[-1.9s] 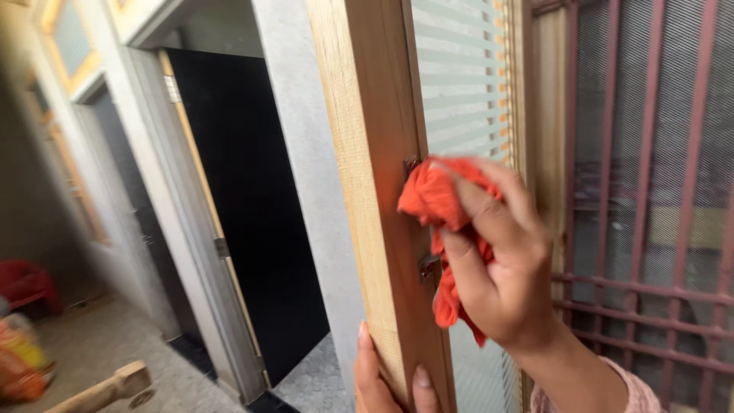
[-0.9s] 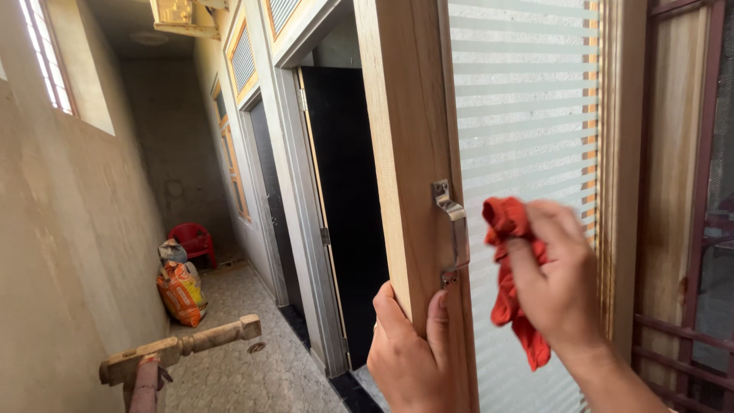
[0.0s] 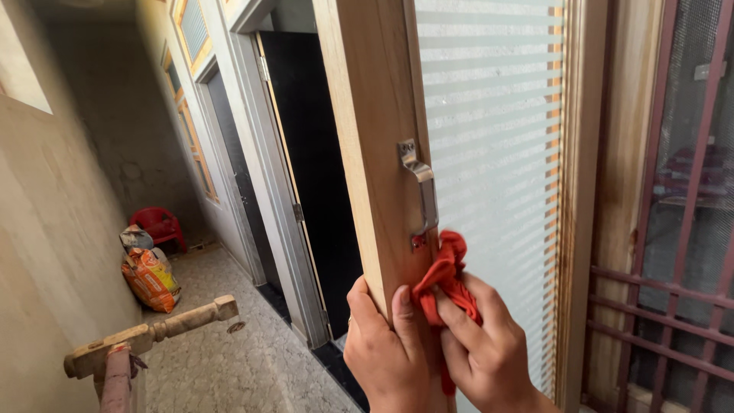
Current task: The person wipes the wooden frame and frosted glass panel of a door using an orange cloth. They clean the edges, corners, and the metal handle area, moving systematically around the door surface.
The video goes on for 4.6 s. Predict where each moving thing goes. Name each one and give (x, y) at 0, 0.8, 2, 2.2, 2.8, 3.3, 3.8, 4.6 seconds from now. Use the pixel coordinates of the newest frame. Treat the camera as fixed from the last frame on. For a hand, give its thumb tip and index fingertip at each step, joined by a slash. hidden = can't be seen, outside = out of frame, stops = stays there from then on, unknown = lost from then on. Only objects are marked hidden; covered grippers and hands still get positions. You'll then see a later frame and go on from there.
orange cloth: (444, 281) (476, 289) (566, 261) (568, 279) (513, 320) (555, 311) (488, 378) (545, 341)
left hand: (402, 287)/(374, 273) (425, 351)/(381, 337) (467, 377)/(462, 324) (442, 364)/(446, 328) (450, 369)/(452, 344) (444, 357)/(449, 337) (451, 372)/(453, 351) (452, 372)/(458, 356)
right hand: (453, 321)/(437, 288) (471, 322)/(474, 291) (549, 282)/(560, 256) (553, 294)/(563, 275) (500, 346)/(505, 324) (536, 329)/(545, 312) (478, 385)/(467, 385) (524, 357)/(533, 337)

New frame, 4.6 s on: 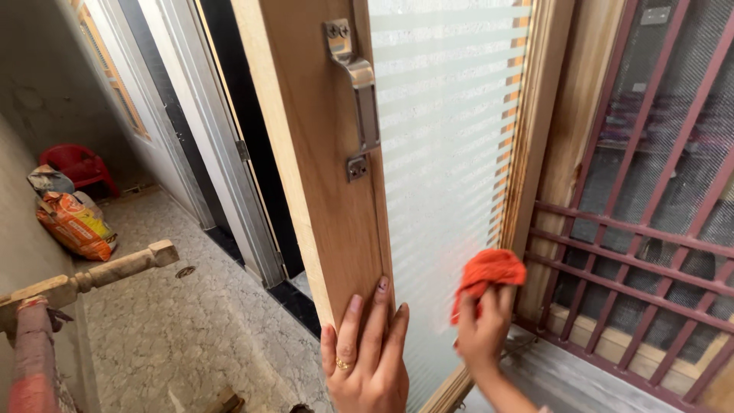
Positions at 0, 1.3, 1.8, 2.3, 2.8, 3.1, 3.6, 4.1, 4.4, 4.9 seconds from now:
orange cloth: (487, 278) (440, 341) (498, 284) (433, 354) (490, 315) (476, 371) (449, 353) (470, 380) outside (447, 400)
wooden door with frosted glass panel: (424, 132) (428, 138) (429, 136) (428, 130) (435, 135) (433, 132) (433, 142) (434, 148) (436, 150) (435, 155)
right hand: (467, 294)/(476, 275) (416, 339)/(417, 316) (479, 291)/(487, 278) (411, 358)/(410, 343) (474, 324)/(482, 308) (469, 359)/(472, 351) (429, 368)/(435, 352) (463, 367)/(464, 371) (429, 403)/(435, 404) (443, 360)/(442, 345)

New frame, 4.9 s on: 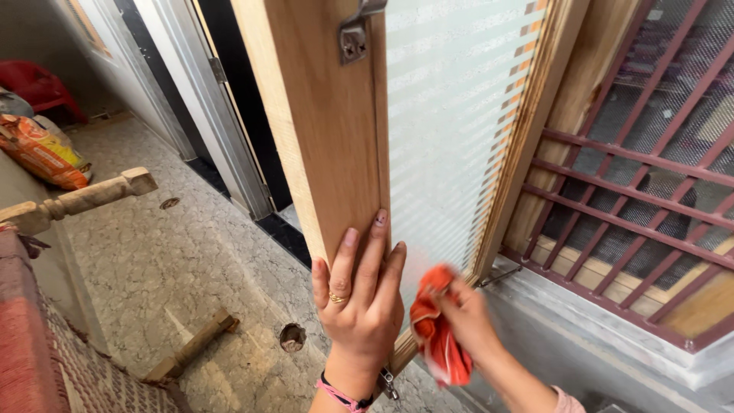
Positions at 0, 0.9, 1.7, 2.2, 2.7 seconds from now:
orange cloth: (438, 325) (425, 234) (403, 164) hidden hidden
wooden door with frosted glass panel: (436, 57) (424, 37) (430, 16) outside outside
left hand: (393, 256)/(400, 245) (380, 286)/(386, 253) (399, 258)/(412, 217) unknown
right hand: (434, 289)/(433, 274) (393, 260)/(394, 242) (379, 216)/(387, 166) unknown

